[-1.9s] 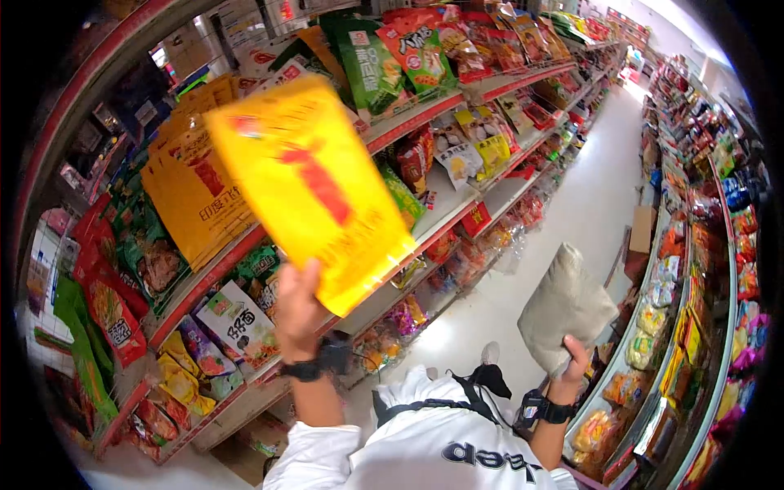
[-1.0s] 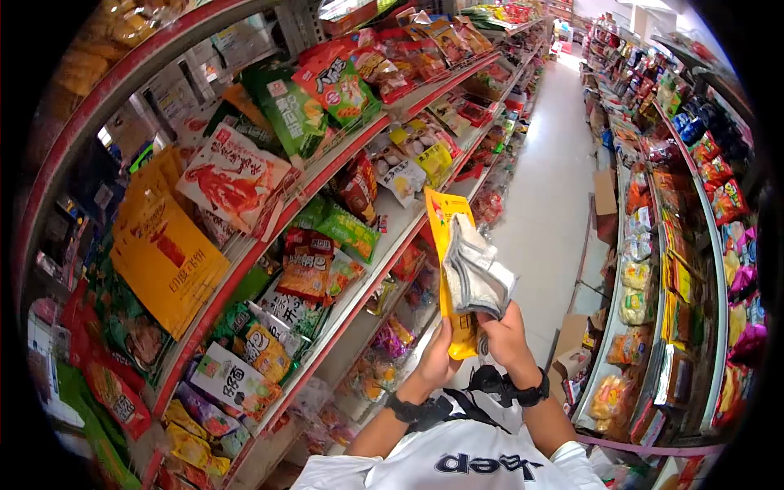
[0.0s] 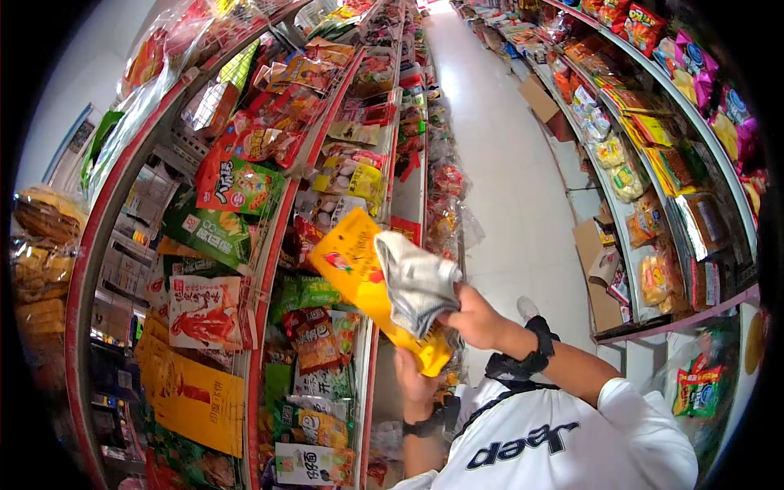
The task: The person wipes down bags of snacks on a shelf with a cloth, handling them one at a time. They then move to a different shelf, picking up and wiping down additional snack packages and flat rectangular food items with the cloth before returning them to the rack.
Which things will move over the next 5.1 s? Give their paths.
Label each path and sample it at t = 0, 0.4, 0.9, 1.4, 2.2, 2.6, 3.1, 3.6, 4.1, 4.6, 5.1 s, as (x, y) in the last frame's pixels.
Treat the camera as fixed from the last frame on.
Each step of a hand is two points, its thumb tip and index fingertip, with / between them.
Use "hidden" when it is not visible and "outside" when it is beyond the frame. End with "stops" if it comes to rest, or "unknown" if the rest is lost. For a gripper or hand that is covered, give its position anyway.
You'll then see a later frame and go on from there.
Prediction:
grey folded cloth: (416, 283) (423, 326) (495, 256) (493, 264) (487, 262) (432, 323) (445, 319) (457, 330) (460, 332) (456, 332) (456, 339)
yellow snack bag: (375, 289) (316, 288) (440, 247) (431, 266) (439, 290) (384, 277) (272, 367) (183, 394) (195, 390) stops
left hand: (396, 348)/(410, 322) (333, 356)/(346, 320) (425, 313)/(391, 292) (464, 336)/(443, 297) (435, 337)/(428, 304) (388, 344)/(393, 315) (281, 418)/(273, 396) (199, 386)/(178, 393) (243, 412)/(222, 411) (227, 431)/(219, 434) (215, 426)/(221, 439)
right hand: (436, 321)/(415, 290) (462, 347)/(433, 331) (492, 275)/(463, 279) (486, 286)/(455, 291) (493, 290)/(483, 271) (465, 351)/(441, 340) (487, 326)/(477, 311) (483, 327)/(471, 309) (482, 331)/(466, 313) (480, 331)/(465, 315) (475, 332)/(464, 319)

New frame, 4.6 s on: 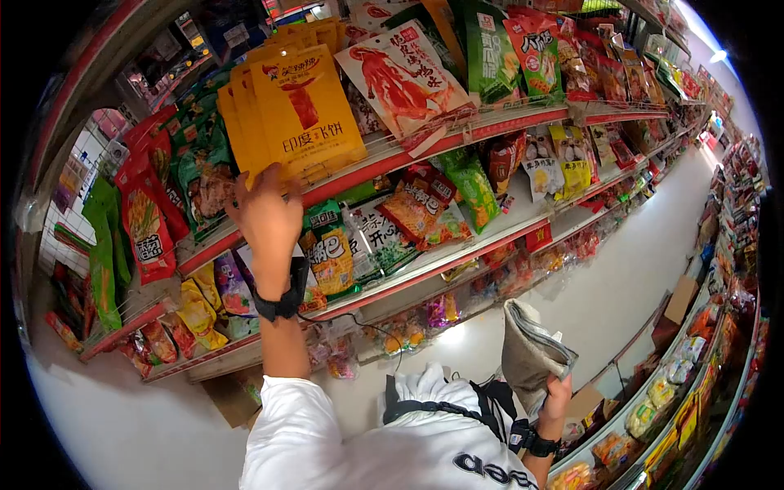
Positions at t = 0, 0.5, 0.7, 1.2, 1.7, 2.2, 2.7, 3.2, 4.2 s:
grey folded cloth: (535, 353) (530, 358) (531, 361) (531, 364) (528, 366) (552, 357) (600, 356) (654, 342) (675, 274)
left hand: (289, 179)/(275, 170) (275, 158)/(260, 174) (274, 157)/(263, 178) (264, 165)/(259, 171) (262, 173)/(250, 183) (570, 311)/(570, 308) (679, 345)/(680, 334) (609, 331)/(615, 330) (570, 216)/(570, 201)
right hand: (549, 376)/(552, 352) (549, 373)/(550, 354) (549, 375)/(550, 356) (547, 382)/(549, 364) (542, 392)/(544, 371) (562, 379)/(560, 365) (605, 374)/(606, 368) (660, 356)/(659, 352) (679, 287)/(677, 284)

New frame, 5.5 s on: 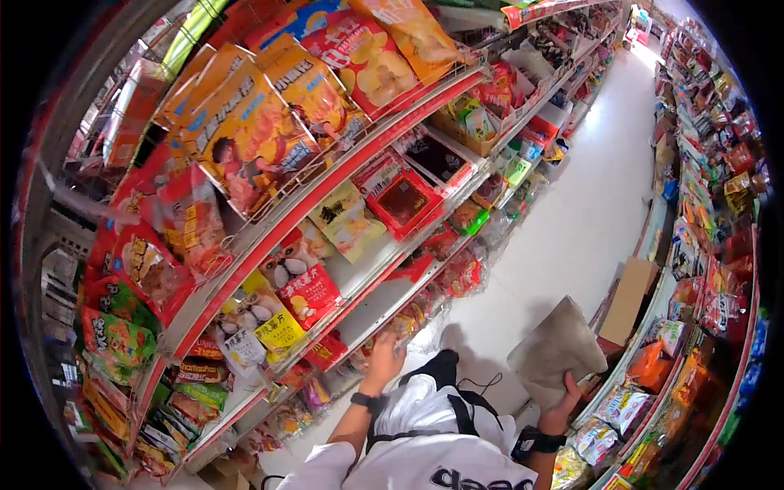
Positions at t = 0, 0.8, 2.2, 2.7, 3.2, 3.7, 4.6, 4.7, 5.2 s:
grey folded cloth: (557, 353) (583, 257) (603, 152) (564, 103) (534, 119) (577, 104) (533, 109) (533, 93) (534, 98)
flat white-edged packet of brown snack: (432, 157) (432, 157) (462, 138) (518, 122) (515, 109) (537, 119) (509, 89) (520, 107) (511, 91)
left hand: (401, 346)/(400, 337) (443, 178)/(443, 186) (456, 139)/(455, 144) (513, 139)/(509, 134) (505, 124)/(521, 121) (523, 129)/(534, 130) (513, 123)/(519, 125) (518, 132)/(524, 141) (506, 113)/(509, 115)
right hand: (568, 375)/(569, 361) (594, 278)/(596, 267) (623, 158)/(612, 155) (580, 123)/(571, 113) (561, 138)/(547, 121) (589, 118)/(577, 114) (553, 134)/(537, 109) (550, 120)/(536, 103) (554, 119)/(539, 104)

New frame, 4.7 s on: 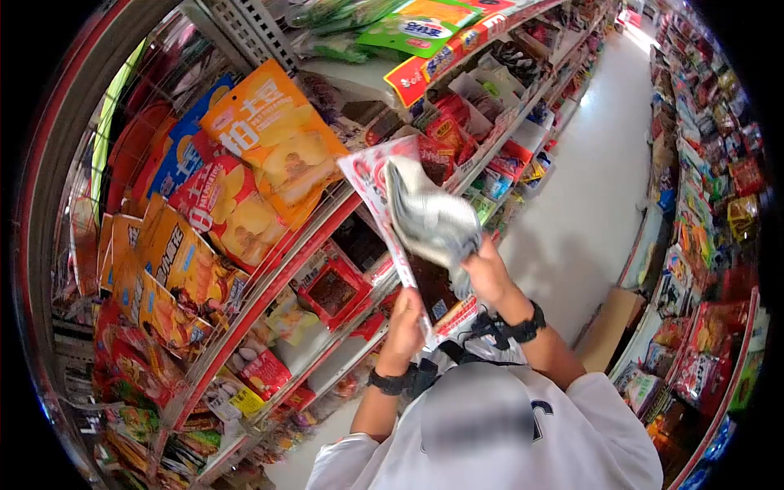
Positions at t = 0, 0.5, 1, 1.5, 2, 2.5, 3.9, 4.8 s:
grey folded cloth: (431, 220) (421, 244) (458, 282) (516, 219) (531, 232) (521, 232) (441, 259) (492, 291)
flat white-edged packet of brown snack: (410, 245) (385, 243) (322, 230) (411, 217) (456, 219) (419, 280) (402, 278) (334, 281)
left hand: (402, 286)/(417, 286) (369, 289)/(388, 268) (337, 290)/(321, 261) (409, 276)/(371, 230) (469, 285)/(429, 228) (361, 281)/(396, 252) (368, 274)/(407, 254) (313, 279)/(300, 270)
right hand: (449, 266)/(434, 237) (445, 278)/(429, 252) (487, 287)/(475, 263) (516, 237)/(482, 231) (521, 257)/(489, 240) (537, 259)/(531, 231) (459, 290)/(447, 266) (511, 301)/(509, 299)

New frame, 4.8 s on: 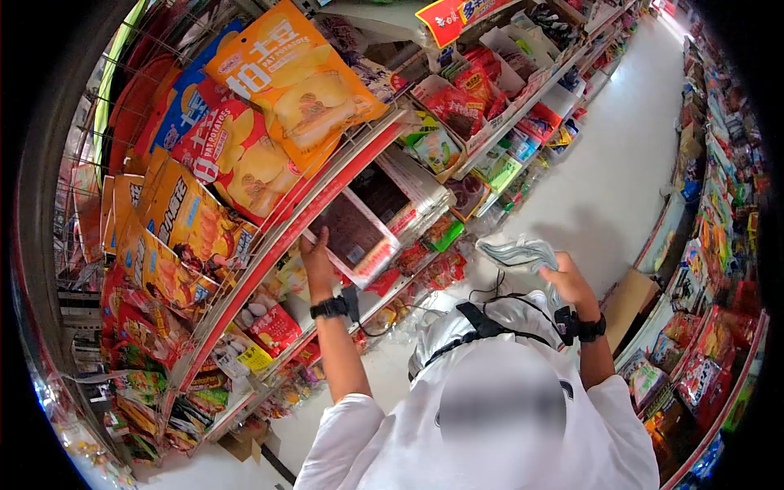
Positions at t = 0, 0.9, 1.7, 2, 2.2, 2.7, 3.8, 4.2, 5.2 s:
grey folded cloth: (518, 257) (573, 246) (610, 250) (595, 244) (596, 246) (601, 241) (456, 188) (460, 194) (435, 225)
flat white-edged packet of brown snack: (350, 234) (333, 229) stops
flat white-edged packet of brown snack: (386, 191) (386, 191) (386, 191) (386, 191) (386, 191) (392, 187) (465, 193) (453, 191) (456, 189)
left hand: (327, 232)/(314, 222) (403, 202)/(390, 205) (400, 193)/(382, 192) (413, 200)/(385, 191) (416, 204)/(393, 196) (383, 181)/(384, 187) (375, 239)/(416, 211) (380, 240)/(419, 214) (372, 258)/(402, 229)
right hand: (538, 270)/(536, 268) (620, 253)/(590, 237) (647, 269)/(626, 246) (635, 260)/(612, 237) (631, 263)/(610, 240) (637, 260)/(613, 237) (463, 240)/(448, 198) (474, 242)/(464, 203) (463, 267)/(444, 235)

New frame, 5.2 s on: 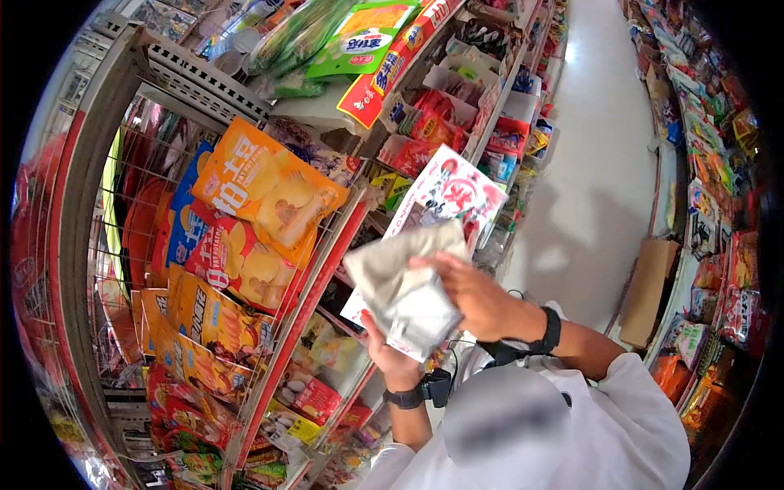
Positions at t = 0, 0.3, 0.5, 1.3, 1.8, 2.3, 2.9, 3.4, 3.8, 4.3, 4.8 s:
grey folded cloth: (408, 285) (457, 233) (468, 244) (513, 290) (531, 279) (542, 264) (524, 244) (462, 215) (451, 221) (463, 214) (451, 223)
flat white-edged packet of brown snack: (424, 245) (407, 280) (439, 242) (459, 262) (468, 265) (461, 253) (426, 270) (400, 282) (380, 268) (393, 268) (385, 279)
left hand: (366, 325)/(386, 294) (354, 324)/(380, 284) (455, 302)/(458, 256) (363, 309)/(385, 295) (365, 339)/(403, 290) (387, 321)/(393, 291) (370, 339)/(383, 291) (400, 317)/(410, 281) (369, 313)/(395, 257) (389, 307)/(423, 258) (377, 318)/(416, 274)
right hand: (443, 313)/(417, 291) (464, 251)/(459, 251) (475, 256)/(460, 249) (517, 243)/(491, 241) (526, 235)/(501, 234) (547, 229)/(526, 217) (522, 241)/(504, 228) (484, 271)/(475, 242) (464, 269)/(452, 250) (464, 276)/(454, 246) (459, 278)/(449, 246)

